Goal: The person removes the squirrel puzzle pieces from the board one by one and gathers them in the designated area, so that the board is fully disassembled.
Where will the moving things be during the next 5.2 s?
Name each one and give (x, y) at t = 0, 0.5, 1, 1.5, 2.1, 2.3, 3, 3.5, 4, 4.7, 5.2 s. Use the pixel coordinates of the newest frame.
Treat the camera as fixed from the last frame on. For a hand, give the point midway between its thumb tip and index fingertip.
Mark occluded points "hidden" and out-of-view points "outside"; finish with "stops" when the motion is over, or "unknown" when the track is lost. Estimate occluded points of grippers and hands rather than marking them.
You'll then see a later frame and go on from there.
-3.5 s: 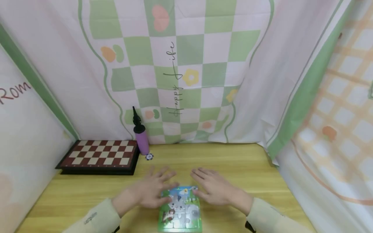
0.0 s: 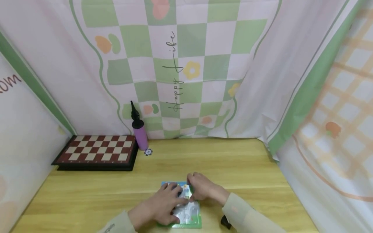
puzzle piece with flower and green plants: (188, 190) (189, 190) (195, 179) (215, 178) (214, 188) stops
right hand: (197, 194) (196, 194) (200, 181) (220, 180) (219, 189) (219, 187) (219, 187) (197, 184) (185, 190) stops

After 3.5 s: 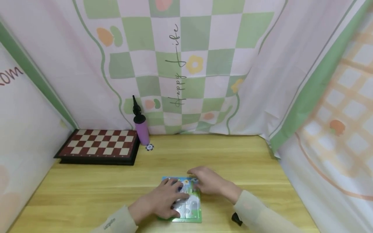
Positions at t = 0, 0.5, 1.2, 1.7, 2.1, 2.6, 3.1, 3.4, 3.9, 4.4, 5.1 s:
puzzle piece with blue sky: hidden hidden hidden (179, 184) (178, 184) (177, 184) (178, 184) (178, 184) (184, 180) (212, 172) (230, 183)
left hand: (195, 206) (194, 205) (194, 206) (189, 205) (188, 204) stops
right hand: (198, 180) (186, 185) (188, 187) (187, 186) (187, 186) (186, 186) (186, 186) (187, 187) (192, 179) (219, 171) (235, 181)

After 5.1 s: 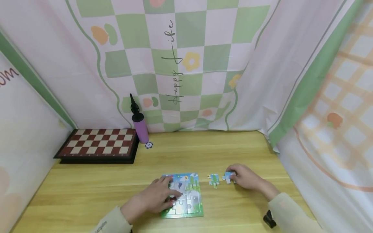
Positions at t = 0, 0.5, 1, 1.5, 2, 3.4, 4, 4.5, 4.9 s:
right hand: (235, 175) (234, 175) (235, 176) (235, 176) (215, 167) (182, 185) (178, 183) stops

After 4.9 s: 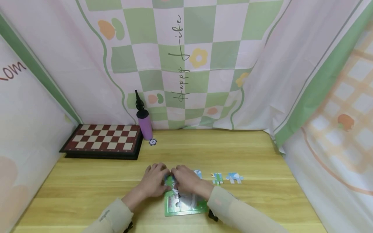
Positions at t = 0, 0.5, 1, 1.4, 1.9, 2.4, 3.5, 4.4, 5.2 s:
puzzle piece with green bush and blue corner: (170, 181) (170, 181) (170, 181) (170, 180) (171, 181) (206, 167) (253, 177) stops
right hand: (181, 182) (181, 180) (181, 181) (179, 181) (181, 181) (211, 165) (257, 176) (258, 179) (244, 170)

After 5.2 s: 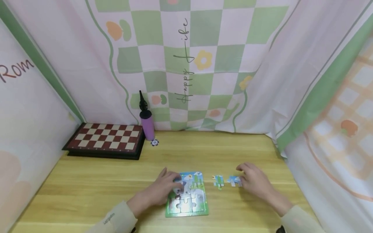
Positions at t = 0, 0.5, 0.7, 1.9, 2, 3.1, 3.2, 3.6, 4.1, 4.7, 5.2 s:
puzzle piece with gray squirrel tail: (198, 193) (198, 193) (197, 193) (194, 191) (194, 191) (196, 188) (196, 184) (207, 179) (220, 203) stops
left hand: (184, 191) (186, 195) (189, 195) (191, 201) stops
right hand: (246, 173) (206, 188) (203, 191) (201, 195) (201, 194) (202, 190) (204, 187) (215, 179) (225, 203) stops

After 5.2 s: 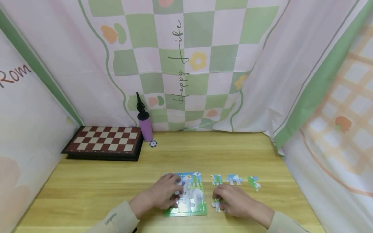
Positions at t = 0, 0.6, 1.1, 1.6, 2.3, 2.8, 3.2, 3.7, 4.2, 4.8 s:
puzzle piece with gray squirrel face: (185, 192) (185, 192) (185, 192) (185, 192) (181, 192) (181, 192) (184, 193) (188, 194) (218, 181) (243, 200)
right hand: (223, 204) (225, 205) (216, 195) (188, 192) (188, 190) (188, 191) (192, 193) (195, 191) (224, 178) (246, 197)

